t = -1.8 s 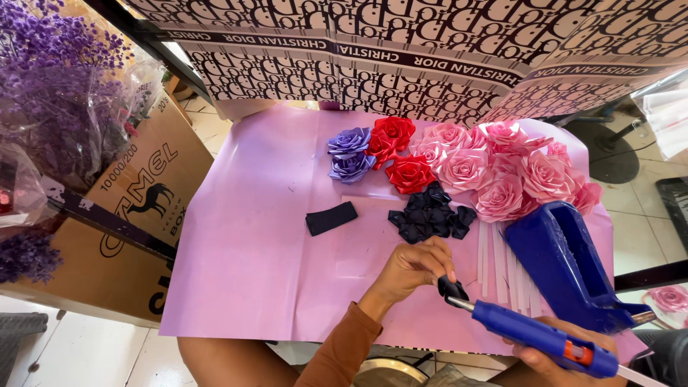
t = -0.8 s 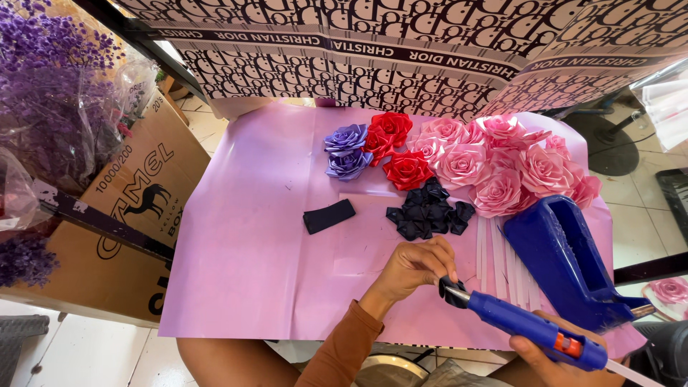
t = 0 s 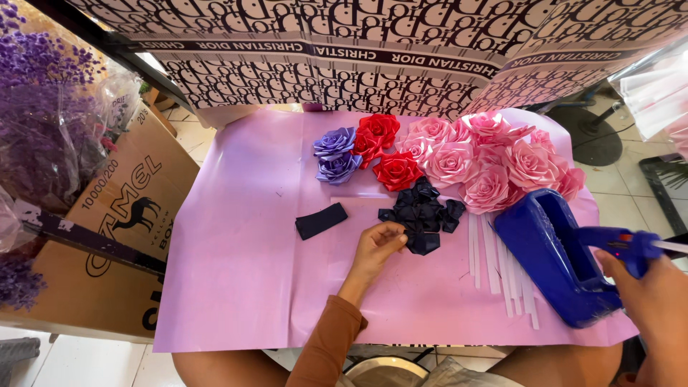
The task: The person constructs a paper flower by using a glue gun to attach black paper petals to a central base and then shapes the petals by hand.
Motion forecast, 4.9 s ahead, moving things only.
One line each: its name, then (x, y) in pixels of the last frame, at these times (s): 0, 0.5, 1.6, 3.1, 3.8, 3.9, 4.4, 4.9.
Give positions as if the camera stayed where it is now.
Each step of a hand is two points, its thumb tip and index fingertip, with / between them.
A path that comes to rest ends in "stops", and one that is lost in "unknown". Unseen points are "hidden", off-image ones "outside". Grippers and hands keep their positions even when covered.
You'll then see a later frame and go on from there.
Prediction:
blue hot glue gun: (623, 245) (586, 245) stops
right hand: (599, 250)/(609, 265) (644, 220)/(620, 269) (411, 241)/(408, 238) (428, 217)/(414, 218) (411, 241)/(412, 235) (412, 240)/(411, 235) (408, 242)/(409, 237) (413, 239)/(411, 233)

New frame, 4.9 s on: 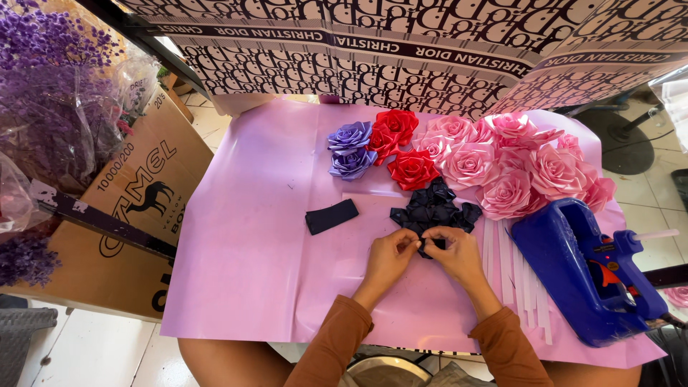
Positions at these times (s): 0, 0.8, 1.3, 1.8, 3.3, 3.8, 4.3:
blue hot glue gun: (620, 269) (620, 269) (620, 269) (620, 269) (548, 350) (550, 357) (623, 325)
folded black petal: (428, 246) (429, 242) (432, 239) (424, 247) (480, 291) (479, 293) (459, 286)
left hand: (418, 244)/(418, 241) (415, 236)/(414, 236) (424, 240)/(424, 235) (419, 239)/(416, 237) (457, 280)/(459, 280) (456, 283)/(459, 281) (439, 272)/(441, 271)
right hand: (425, 243)/(424, 237) (422, 244)/(421, 237) (428, 240)/(427, 238) (613, 254)/(622, 268) (525, 364)/(525, 342) (527, 362)/(527, 352) (612, 339)/(601, 348)

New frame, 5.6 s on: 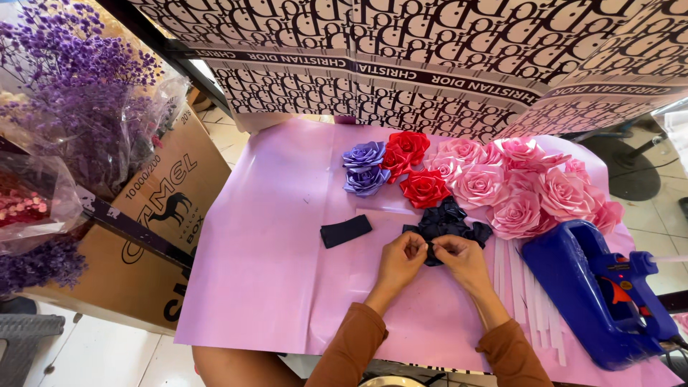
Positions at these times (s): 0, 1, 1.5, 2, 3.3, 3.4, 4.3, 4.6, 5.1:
left hand: (426, 247)/(424, 247) (427, 250)/(425, 250) (427, 251)/(426, 251) (425, 250)/(424, 250) (427, 253)/(426, 254) (426, 252)/(425, 252) (353, 241)/(349, 224) (349, 237)/(349, 234) (352, 227)/(349, 229)
right hand: (432, 245)/(431, 243) (430, 250)/(429, 247) (434, 251)/(430, 248) (434, 251)/(430, 249) (434, 250)/(430, 248) (437, 247)/(431, 245) (464, 229)/(468, 231) (465, 230)/(471, 234) (469, 230)/(461, 234)

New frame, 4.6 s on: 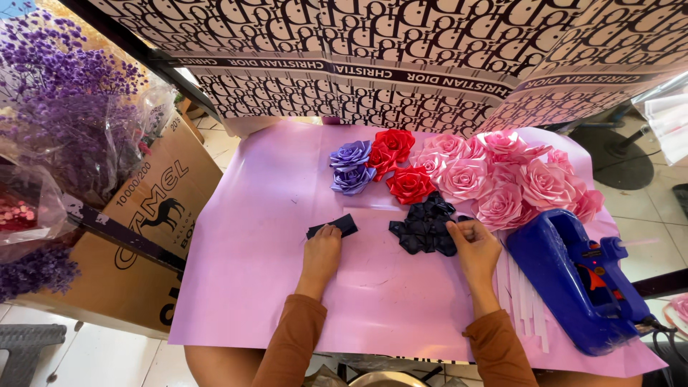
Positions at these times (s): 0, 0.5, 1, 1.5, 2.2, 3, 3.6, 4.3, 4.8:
black ribbon strip: (335, 226) (339, 226) (381, 210) (416, 246) (421, 251) (414, 251) (420, 259) (416, 264) (415, 262)
left hand: (337, 236)/(337, 233) (336, 226)/(334, 228) (389, 222)/(394, 219) (414, 245)/(416, 239) (414, 239)/(418, 235) (404, 235)/(409, 226) (418, 249)/(416, 243) (416, 251)/(415, 251) (414, 250)/(417, 250)
right hand: (448, 224)/(455, 228) (451, 224)/(445, 228) (422, 240)/(412, 240) (424, 233)/(426, 228) (418, 233)/(416, 226) (415, 238)/(407, 236) (420, 236)/(418, 237) stops

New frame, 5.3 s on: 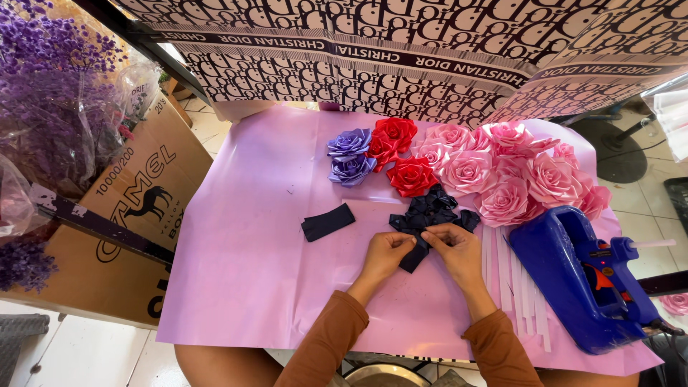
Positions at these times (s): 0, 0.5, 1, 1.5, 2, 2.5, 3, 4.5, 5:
black ribbon strip: (414, 255) (408, 256) (406, 255) (409, 253) (404, 238) (408, 226) (404, 220) (436, 222) (438, 223)
left hand: (413, 241)/(418, 238) (410, 240)/(413, 237) (407, 235)/(412, 238) (408, 241)/(411, 239) (415, 236)/(412, 233) (426, 246)/(421, 237) (420, 241)/(416, 237) (414, 233)/(410, 229) (408, 227)/(408, 217)
right hand: (423, 233)/(427, 228) (419, 237)/(419, 240) (419, 240)/(416, 243) (420, 240)/(415, 237) (425, 235)/(424, 234) (428, 229)/(427, 228) (420, 231)/(419, 232) stops

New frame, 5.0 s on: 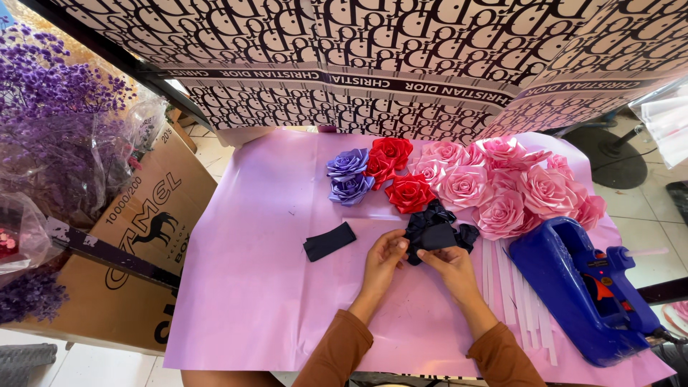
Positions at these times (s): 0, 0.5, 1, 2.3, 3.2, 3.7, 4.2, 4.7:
blue hot glue gun: (615, 283) (615, 283) (615, 283) (553, 341) (544, 358) (539, 359) (623, 311) (627, 285)
black ribbon strip: (434, 239) (434, 240) (429, 242) (450, 276) (453, 284) (449, 285) (449, 288) (430, 232)
left hand: (406, 243)/(405, 233) (414, 249)/(410, 242) (415, 253)/(413, 249) (449, 294)/(448, 289) (452, 301)/(453, 297) (448, 300)/(448, 296) (431, 283)/(435, 277) (410, 241)/(409, 242)
right hand: (416, 251)/(420, 252) (413, 253)/(418, 255) (430, 243)/(429, 243) (535, 356)/(522, 345) (526, 366)/(535, 363) (524, 372)/(532, 368) (616, 320)/(595, 319) (603, 280)/(641, 314)

